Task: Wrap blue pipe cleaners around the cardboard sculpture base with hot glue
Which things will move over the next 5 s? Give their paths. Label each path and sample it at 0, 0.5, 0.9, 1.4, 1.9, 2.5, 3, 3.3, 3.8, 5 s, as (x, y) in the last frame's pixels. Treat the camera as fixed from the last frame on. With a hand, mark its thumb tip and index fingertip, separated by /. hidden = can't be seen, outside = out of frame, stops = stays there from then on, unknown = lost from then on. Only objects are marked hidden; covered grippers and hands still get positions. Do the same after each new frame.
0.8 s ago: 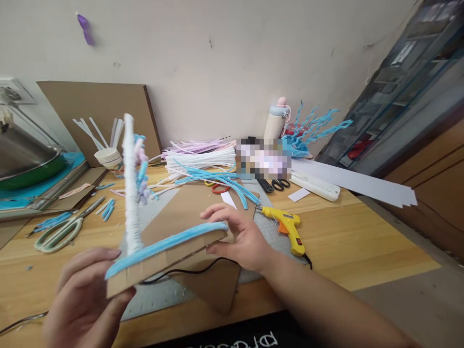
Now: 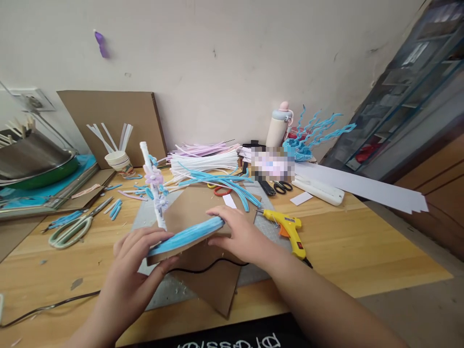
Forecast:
pipe cleaner flower sculpture on round cardboard base: (185, 240) (173, 246) (184, 242) (183, 240) (176, 244) (179, 246) (170, 241) (188, 237) (179, 241) (193, 238)
left hand: (171, 252)/(172, 238) (152, 257)/(149, 247) (184, 255)/(175, 228) (174, 253)/(173, 240) (158, 259)/(155, 248) (167, 261)/(167, 249) unknown
right hand: (209, 242)/(205, 214) (205, 240)/(200, 229) (208, 240)/(197, 235) (206, 241)/(201, 212) (213, 230)/(201, 223) (210, 235)/(206, 212) (199, 246)/(200, 227) (202, 247)/(202, 234) (202, 248)/(200, 216) (205, 245)/(202, 218)

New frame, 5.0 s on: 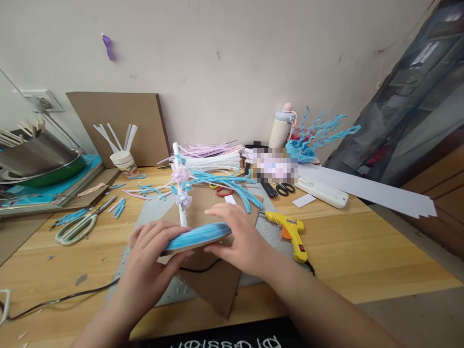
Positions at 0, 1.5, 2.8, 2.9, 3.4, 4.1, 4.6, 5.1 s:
pipe cleaner flower sculpture on round cardboard base: (194, 237) (182, 241) (170, 233) (169, 232) (176, 227) (176, 224) (178, 227) (182, 227)
yellow hot glue gun: (290, 228) (290, 228) (290, 228) (290, 228) (290, 228) (289, 226) (302, 239) (242, 247)
long blue pipe cleaner: hidden hidden (210, 175) (220, 118) (185, 196) (216, 202) stops
left hand: (190, 247)/(188, 232) (183, 254)/(180, 239) (172, 245)/(168, 231) (170, 242)/(165, 229) (173, 235)/(167, 225) (173, 236)/(168, 228) (177, 235)/(173, 226) (183, 236)/(181, 226)
right hand: (206, 245)/(204, 218) (198, 234)/(200, 229) (239, 167)/(241, 168) (245, 159)/(247, 168) (224, 224)/(223, 223) (293, 240)/(302, 244) (308, 247)/(288, 261) (228, 259)/(229, 265)

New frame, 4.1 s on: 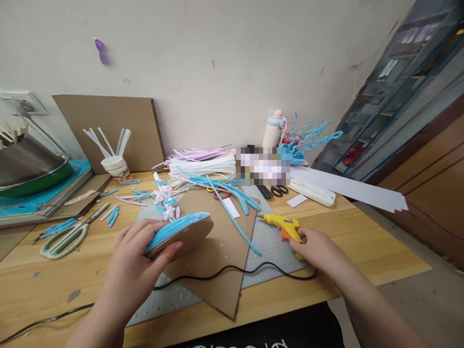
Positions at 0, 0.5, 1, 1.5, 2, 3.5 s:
pipe cleaner flower sculpture on round cardboard base: (180, 230) (182, 234) (187, 233) (188, 235) (187, 233) (201, 225)
yellow hot glue gun: (286, 226) (302, 237) (247, 248) (249, 247) (250, 244) (297, 244)
left hand: (178, 242)/(172, 234) (182, 241)/(177, 232) (188, 241)/(185, 231) (187, 242)/(184, 234) (186, 240)/(183, 232) (208, 253)/(216, 228)
right hand: (291, 239)/(299, 243) (309, 244)/(292, 259) (236, 260)/(236, 267) (235, 259)/(233, 256) (235, 254)/(236, 259) (295, 241)/(282, 249)

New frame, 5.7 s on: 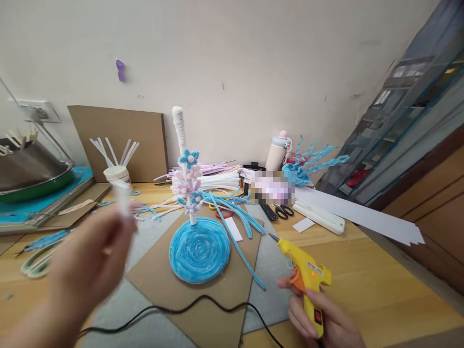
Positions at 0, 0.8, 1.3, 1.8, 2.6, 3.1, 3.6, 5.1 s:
yellow hot glue gun: (308, 273) (264, 237) (269, 248) (280, 260) (230, 288) (238, 275) (246, 270) (266, 275)
right hand: (303, 284)/(289, 280) (271, 262)/(269, 236) (272, 270)/(274, 235) (274, 282)/(274, 260) (246, 285)/(236, 273) (260, 287)/(244, 268) (269, 293)/(250, 269) (270, 295)/(265, 282)

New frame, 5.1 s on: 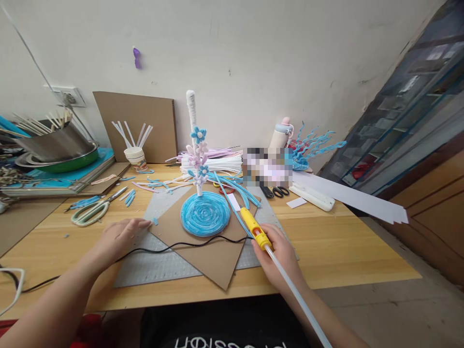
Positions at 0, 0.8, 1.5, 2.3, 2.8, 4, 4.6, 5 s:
yellow hot glue gun: (254, 228) (256, 229) (260, 232) (252, 208) (242, 200) (288, 217) (265, 222) (260, 224)
translucent glue stick: (296, 294) (303, 277) (301, 272) (315, 226) (286, 216) (355, 241) (343, 233) (310, 229)
small blue pipe cleaner scrap: (154, 221) (45, 247) (45, 247) (45, 247) (45, 247) (45, 247) hidden hidden
left hand: (140, 218)/(149, 225) (144, 217)/(145, 213) unknown
right hand: (256, 241)/(253, 233) (254, 238)/(253, 231) (255, 240)/(255, 232) (247, 212)/(243, 209) (236, 206)/(236, 200) (281, 224)/(271, 221) (252, 227)/(249, 228) (249, 228)/(245, 230)

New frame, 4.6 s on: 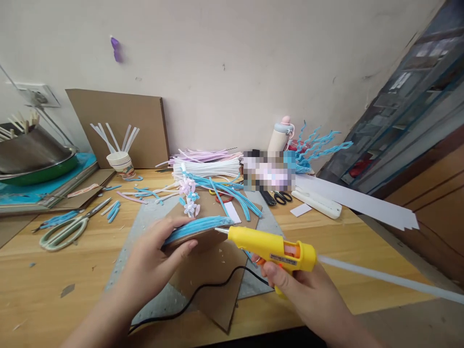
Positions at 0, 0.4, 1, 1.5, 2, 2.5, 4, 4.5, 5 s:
yellow hot glue gun: (274, 251) (269, 255) (269, 254) (275, 249) (277, 247) (289, 252) hidden hidden (280, 265)
translucent glue stick: (388, 278) (343, 273) (337, 267) (343, 265) (351, 264) (360, 282) hidden hidden (329, 294)
right hand: (260, 260)/(254, 256) (256, 262)/(250, 262) (254, 259)/(255, 271) (262, 254)/(262, 260) (264, 248)/(267, 264) (270, 256)/(271, 262) unknown

